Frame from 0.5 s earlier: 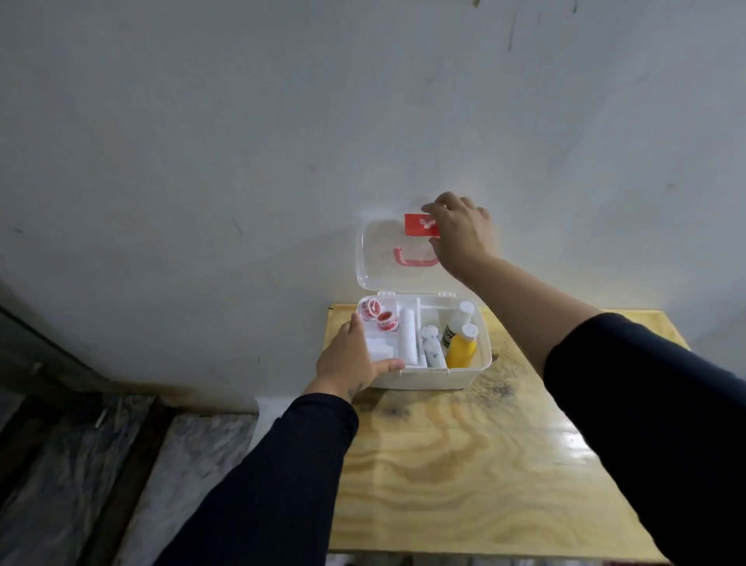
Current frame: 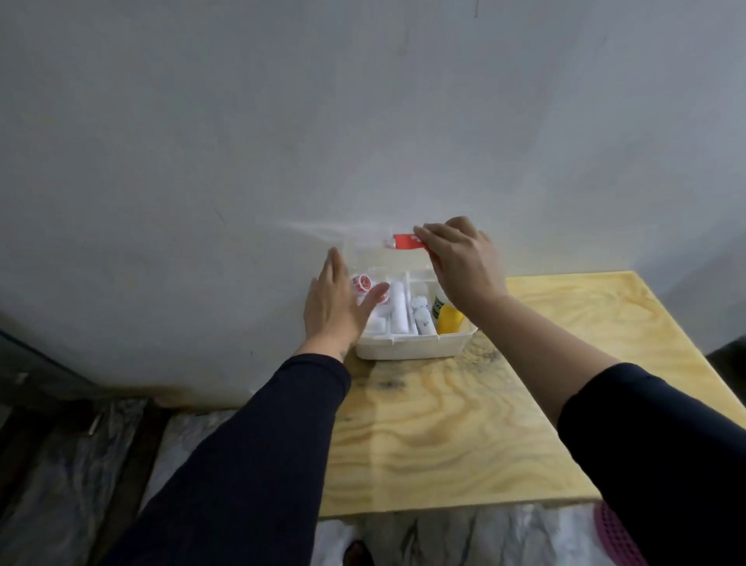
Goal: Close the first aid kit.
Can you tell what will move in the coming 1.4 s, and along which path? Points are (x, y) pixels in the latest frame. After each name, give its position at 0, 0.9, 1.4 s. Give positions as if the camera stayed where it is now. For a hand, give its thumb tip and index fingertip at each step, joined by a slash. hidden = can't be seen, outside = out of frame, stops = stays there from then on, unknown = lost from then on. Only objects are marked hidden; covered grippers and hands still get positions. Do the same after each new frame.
clear first aid kit lid with red handle and latch: (399, 252) (414, 294) (409, 277)
left hand: (387, 281)/(331, 243) (405, 326)/(384, 274) (401, 310)/(382, 260)
right hand: (428, 247)/(417, 229) (434, 325)/(442, 282) (428, 312)/(436, 270)

